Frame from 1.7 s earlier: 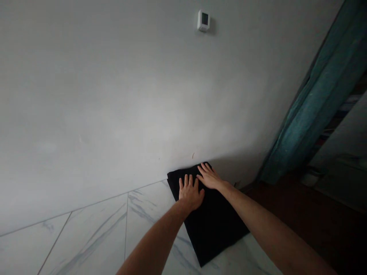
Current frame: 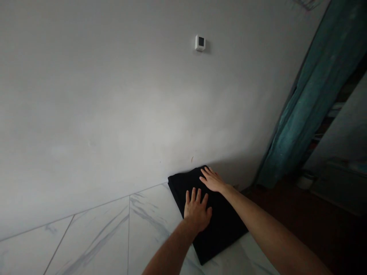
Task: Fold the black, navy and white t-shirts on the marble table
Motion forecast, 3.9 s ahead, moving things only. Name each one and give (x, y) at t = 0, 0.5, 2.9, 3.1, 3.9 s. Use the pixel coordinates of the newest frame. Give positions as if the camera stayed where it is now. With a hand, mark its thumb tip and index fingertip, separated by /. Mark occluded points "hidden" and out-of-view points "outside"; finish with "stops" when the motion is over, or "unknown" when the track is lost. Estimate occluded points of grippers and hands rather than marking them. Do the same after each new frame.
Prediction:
black long-sleeved shirt with white label: (210, 215) (210, 215) outside outside outside
left hand: (213, 207)/(209, 193) (212, 208)/(207, 195) outside outside outside

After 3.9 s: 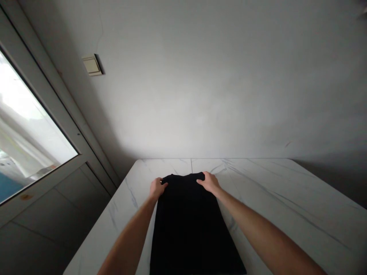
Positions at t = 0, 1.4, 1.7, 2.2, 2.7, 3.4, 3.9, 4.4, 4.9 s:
black long-sleeved shirt with white label: (189, 225) (188, 227) (187, 231) outside outside (149, 195) (132, 214) stops
black t-shirt with collar trim: hidden hidden hidden (194, 191) (194, 191) (194, 191) (194, 191) (194, 191) (203, 229)
right hand: (198, 179)/(200, 175) (196, 176)/(198, 176) (205, 179)/(202, 174) (199, 219)/(203, 224) (136, 235)/(145, 238) (166, 157)/(167, 157) (188, 173)/(189, 170) (204, 177)/(202, 177) (242, 194)/(238, 189)

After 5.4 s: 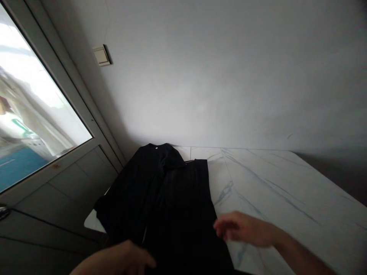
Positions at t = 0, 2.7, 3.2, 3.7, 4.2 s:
black t-shirt with collar trim: (185, 222) (134, 169) (149, 176) (139, 184) (139, 184)
white printed t-shirt: hidden (196, 193) (196, 193) (191, 201) (204, 192)
right hand: (226, 234)/(216, 231) (172, 135)/(175, 134) (174, 149)/(173, 148) (196, 166)/(198, 162) (220, 166)/(219, 160)

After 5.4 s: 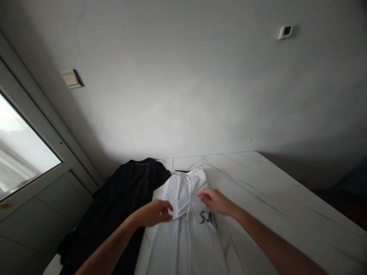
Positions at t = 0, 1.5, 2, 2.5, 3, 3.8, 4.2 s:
white printed t-shirt: (183, 225) (186, 238) (65, 260) (128, 191) (81, 236) stops
plain black t-shirt: hidden (178, 183) (178, 183) (178, 183) (178, 183) (180, 193) (184, 211)
left hand: (169, 218)/(172, 214) (128, 244)/(129, 241) unknown
right hand: (201, 200)/(197, 200) (221, 200)/(213, 196) (141, 198)/(141, 197) (150, 153)/(150, 154) (170, 165)/(169, 162) (191, 189)/(194, 187) (202, 262)/(200, 260)

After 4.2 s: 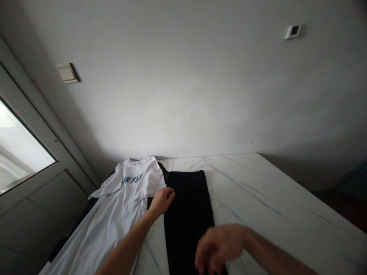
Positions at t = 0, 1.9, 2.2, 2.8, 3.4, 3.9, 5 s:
plain black t-shirt: (188, 218) (45, 222) (121, 192) (125, 196) stops
navy t-shirt: hidden (184, 199) (184, 199) (184, 199) (190, 193) (188, 222) (188, 217)
right hand: (207, 273)/(204, 269) (169, 168)/(170, 168) (156, 150)/(155, 151) (164, 177)/(161, 171) (202, 174)/(202, 173) (221, 248)/(209, 237) (197, 175)/(199, 183)

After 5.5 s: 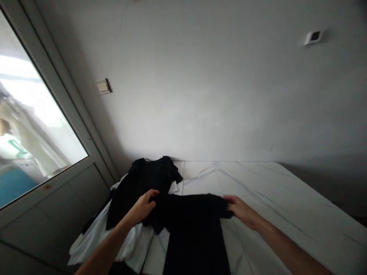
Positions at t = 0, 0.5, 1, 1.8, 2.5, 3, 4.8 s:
navy t-shirt: (192, 229) (139, 198) (145, 183) (143, 195) stops
left hand: (154, 207)/(159, 196) (107, 163)/(109, 164) (139, 168)/(139, 163) (137, 205)/(135, 197) (136, 205)/(135, 197) (135, 203)/(134, 198) (111, 197)/(109, 197)
right hand: (224, 207)/(219, 203) (177, 171)/(177, 169) (162, 165)/(161, 160) (181, 211)/(179, 200) (192, 196)/(190, 195) (190, 200)/(189, 198) (157, 202)/(160, 191)

